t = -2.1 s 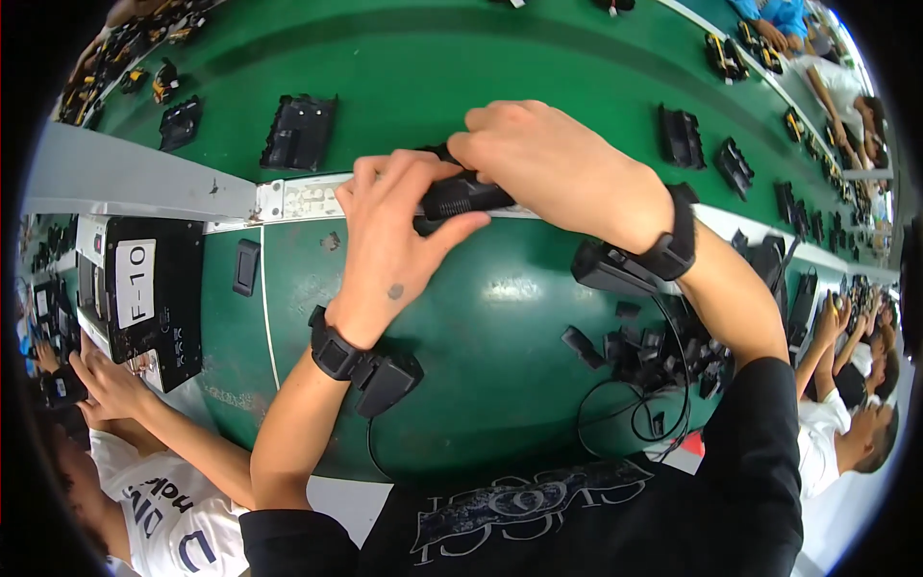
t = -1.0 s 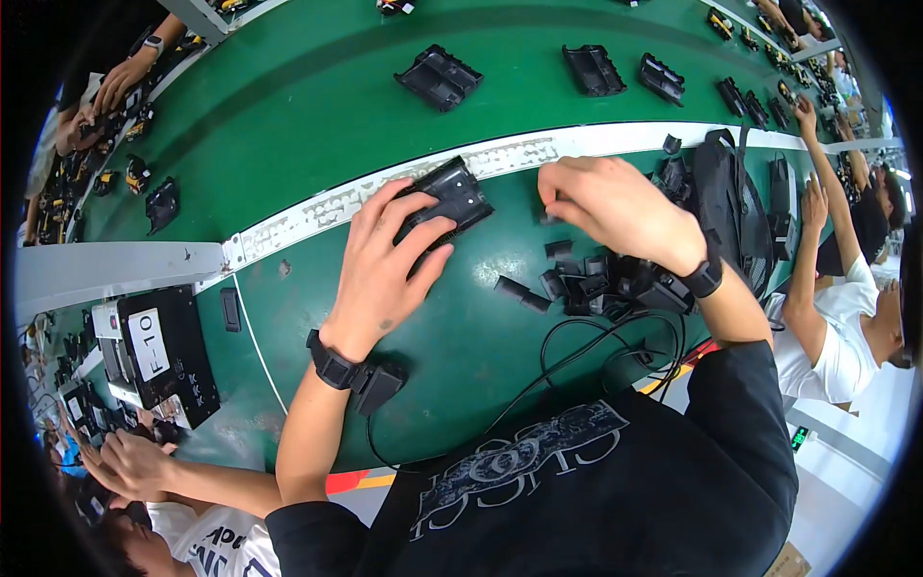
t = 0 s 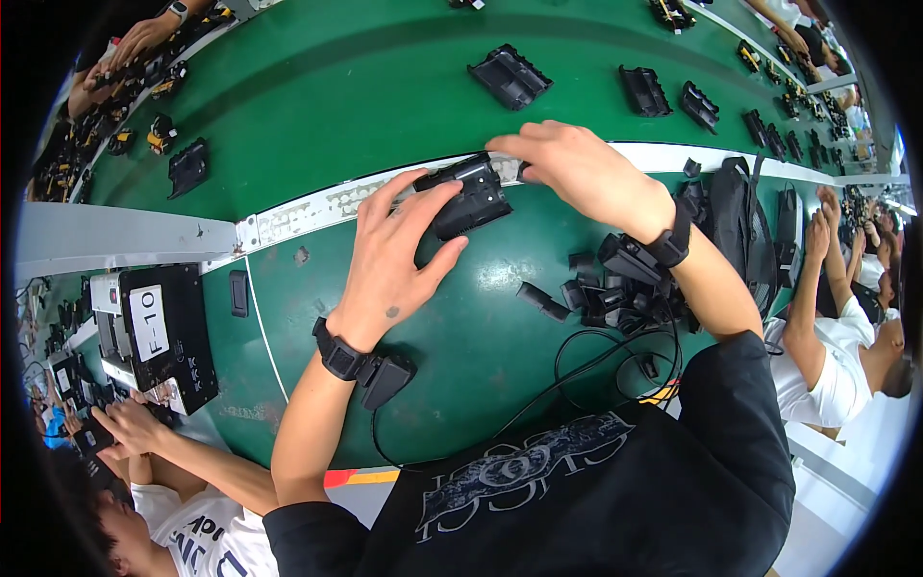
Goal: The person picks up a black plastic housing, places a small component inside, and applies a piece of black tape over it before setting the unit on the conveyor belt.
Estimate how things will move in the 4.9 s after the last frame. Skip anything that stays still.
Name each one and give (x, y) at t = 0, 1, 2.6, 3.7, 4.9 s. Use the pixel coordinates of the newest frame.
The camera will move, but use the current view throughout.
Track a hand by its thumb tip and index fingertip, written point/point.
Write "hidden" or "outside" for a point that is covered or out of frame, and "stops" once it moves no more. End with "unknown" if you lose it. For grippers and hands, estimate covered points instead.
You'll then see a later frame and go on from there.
black plastic housing: (466, 196) (476, 212) (653, 101) stops
black plastic housing: (189, 167) (189, 167) (400, 179) (472, 214) (515, 163)
left hand: (455, 241)/(454, 184) (461, 249)/(462, 197) (413, 220)/(394, 176) (469, 257)/(462, 207) (496, 222)/(504, 180)
right hand: (524, 170)/(512, 161) (490, 210)/(491, 192) (534, 241)/(531, 220) (497, 214)/(505, 204) (523, 193)/(533, 179)

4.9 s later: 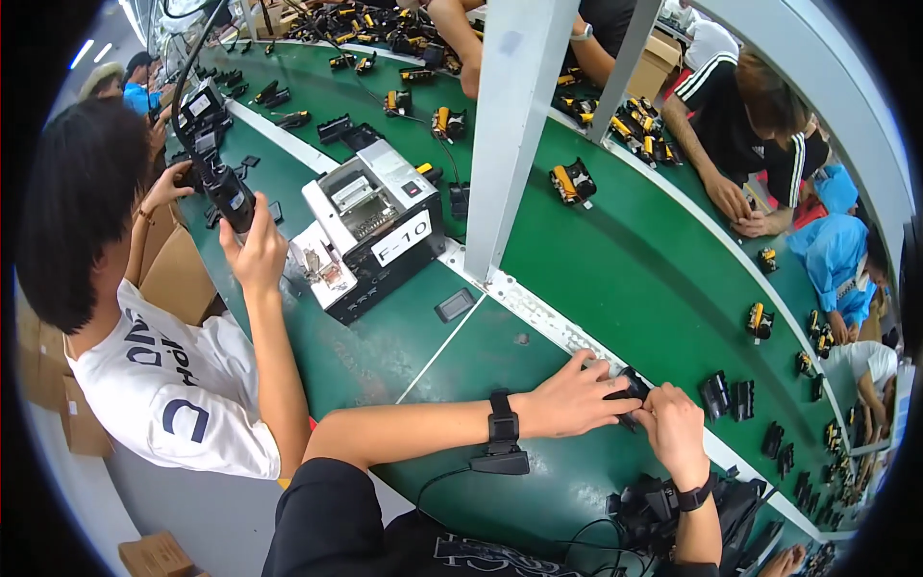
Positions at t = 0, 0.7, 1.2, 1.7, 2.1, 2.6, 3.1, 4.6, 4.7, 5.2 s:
black plastic housing: (632, 397) (746, 408) stops
black plastic housing: (460, 199) (510, 245) (550, 283) (676, 387) (685, 395) (663, 425) (672, 434) (679, 444) stops
small black plastic piece: hidden hidden hidden hidden (658, 453) (672, 448) (645, 439) hidden hidden hidden
left hand: (611, 422)/(638, 403) (539, 238)/(537, 222) (580, 304)/(589, 287) (605, 420)/(647, 421) (632, 380)/(668, 382) (617, 409)/(621, 407) (620, 430)/(627, 421) (630, 475)/(650, 453) stops
right hand: (637, 418)/(650, 415) (700, 462)/(716, 437) (684, 490)/(692, 486) (674, 483)/(677, 473) (660, 462)/(670, 453) (676, 457)/(685, 457) (650, 446)/(662, 440) (654, 465)/(665, 462) (651, 466)/(662, 463) (645, 462)/(660, 457)

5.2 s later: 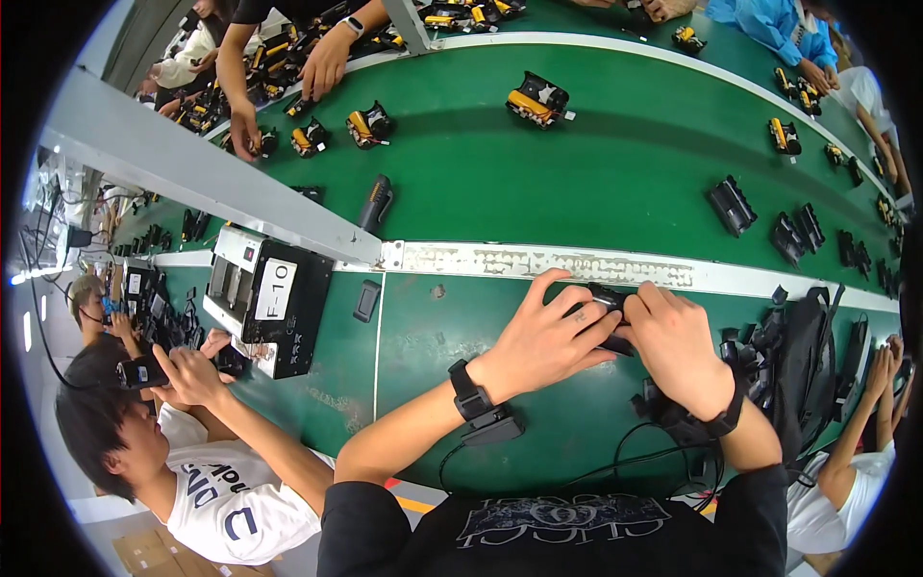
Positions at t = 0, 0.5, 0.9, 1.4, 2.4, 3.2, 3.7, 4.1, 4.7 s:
black plastic housing: (609, 317) (591, 159) (588, 295) (582, 285) (583, 107) (602, 118) (612, 232) (560, 305) (560, 305)
black and yellow assembly: (538, 100) (538, 100) (538, 100) (538, 100) (569, 112) (566, 107) (609, 119) stops
black housing with yellow battery: (376, 205) (376, 205) (376, 205) (376, 205) (376, 205) (376, 205) (376, 205) (376, 205) (476, 188)
left hand: (603, 356)/(614, 317) (563, 297)/(574, 244) (580, 329)/(596, 291) (571, 315)/(589, 286) (479, 310)/(473, 267) (462, 305)/(449, 265) (456, 283)/(438, 247) (464, 278)/(463, 269) (384, 226)/(384, 228)
right hand: (622, 330)/(634, 319) (605, 173)/(620, 169) (610, 314)/(622, 303) (597, 296)/(608, 288) (579, 120)/(591, 113) (609, 127)/(621, 125) (619, 234)/(635, 232) (571, 254)/(586, 237) (482, 216)/(481, 173)

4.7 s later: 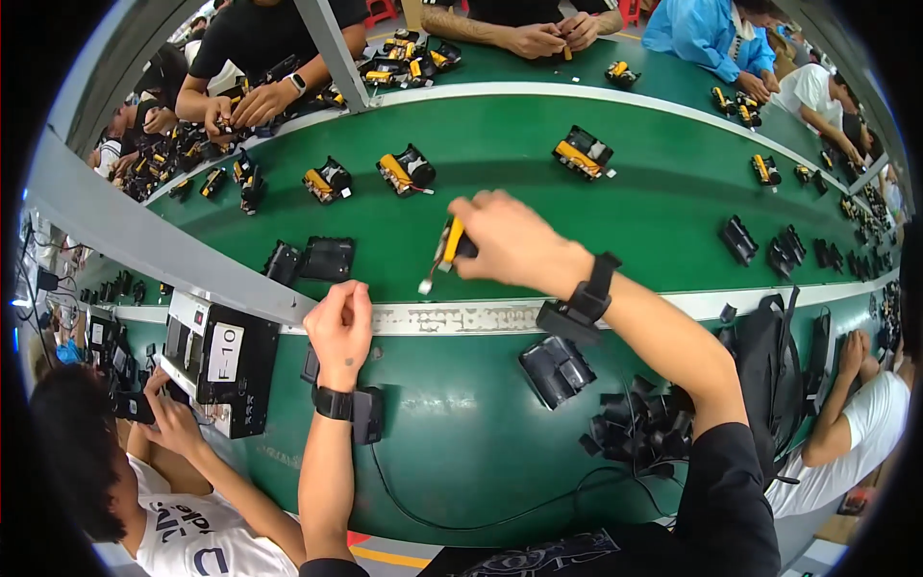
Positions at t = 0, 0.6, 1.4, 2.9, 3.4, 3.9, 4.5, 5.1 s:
black housing with yellow battery: (457, 241) (485, 166) (496, 162) stops
left hand: (356, 284)/(355, 287) (377, 286)/(376, 287) (439, 332)/(435, 329) (426, 338)/(423, 334) (411, 335)/(410, 334) (409, 336)/(408, 334) (409, 337)/(408, 336) (418, 338)/(416, 335)
right hand: (461, 273)/(460, 226) (489, 190)/(496, 146) (565, 502)/(552, 481) (526, 466)/(510, 443) (542, 156)/(546, 151) (531, 158)/(531, 140) (606, 160)/(622, 127) (663, 208)/(672, 216)

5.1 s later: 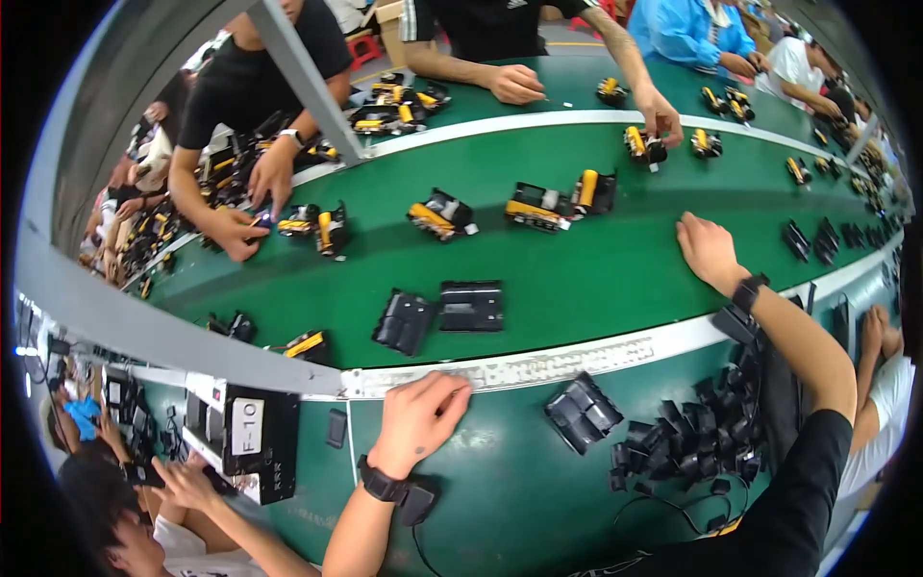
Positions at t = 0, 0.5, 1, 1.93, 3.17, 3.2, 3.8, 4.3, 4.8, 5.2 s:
black plastic housing: (583, 413) (583, 413) (583, 413) (583, 413) (549, 423) (549, 423) (546, 413) (551, 419) (540, 408) (551, 412)
black plastic housing: (470, 306) (470, 306) (470, 306) (526, 286) (675, 261) stops
black housing with yellow battery: (304, 346) (304, 346) (304, 346) (304, 346) (304, 346) (304, 346) (304, 346) (304, 346) (401, 331) (367, 238)
left hand: (464, 389)/(461, 387) (462, 388)/(459, 386) (458, 388)/(457, 385) (536, 317)/(540, 294) (536, 443)/(533, 404) (540, 444)/(536, 404) (550, 443)/(553, 410) (558, 436)/(560, 406) (558, 431)/(559, 400) (563, 432)/(572, 393)
right hand: (680, 225)/(688, 231) (688, 219)/(698, 229) (694, 222)/(702, 233) (685, 424)/(689, 407) (596, 431)/(601, 419) (587, 430)/(591, 420) (574, 412)/(576, 405) (564, 391)/(565, 385) (424, 340)/(411, 328) (387, 257)/(374, 241)

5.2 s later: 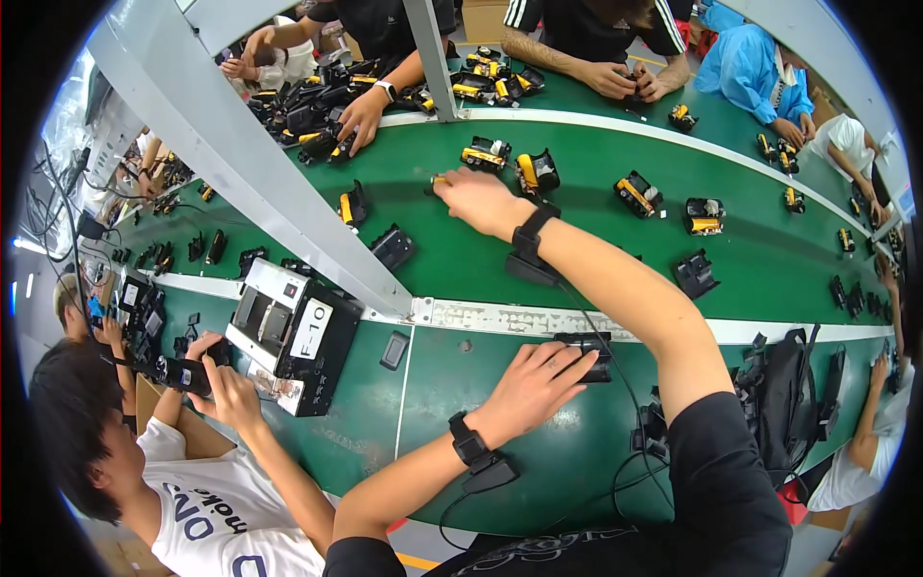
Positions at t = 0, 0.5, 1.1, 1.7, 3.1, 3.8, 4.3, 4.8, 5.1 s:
black plastic housing: (583, 358) (590, 369) (573, 257) (642, 267) stops
black plastic housing: (589, 277) (589, 277) (589, 277) (672, 302) (655, 349) (656, 346) (658, 347) (650, 358) (713, 289)
black housing with yellow battery: (438, 186) (464, 180) stops
small black plastic piece: hidden hidden hidden hidden (679, 342) (637, 344) hidden hidden hidden
left hand: (579, 388)/(596, 352) (580, 400)/(597, 366) (556, 292)/(558, 263) (618, 302)/(615, 293) (609, 374)/(615, 344) (616, 381)/(624, 343) (612, 378)/(626, 349) (617, 369)/(630, 337) (608, 360)/(614, 327)
right hand: (455, 206)/(446, 190) (676, 383)/(674, 359) (693, 412)/(702, 403) (683, 373)/(692, 354) (685, 348)/(689, 339) (645, 354)/(650, 347) (642, 354)/(649, 347) (651, 345)/(655, 337) (713, 289)/(720, 280)

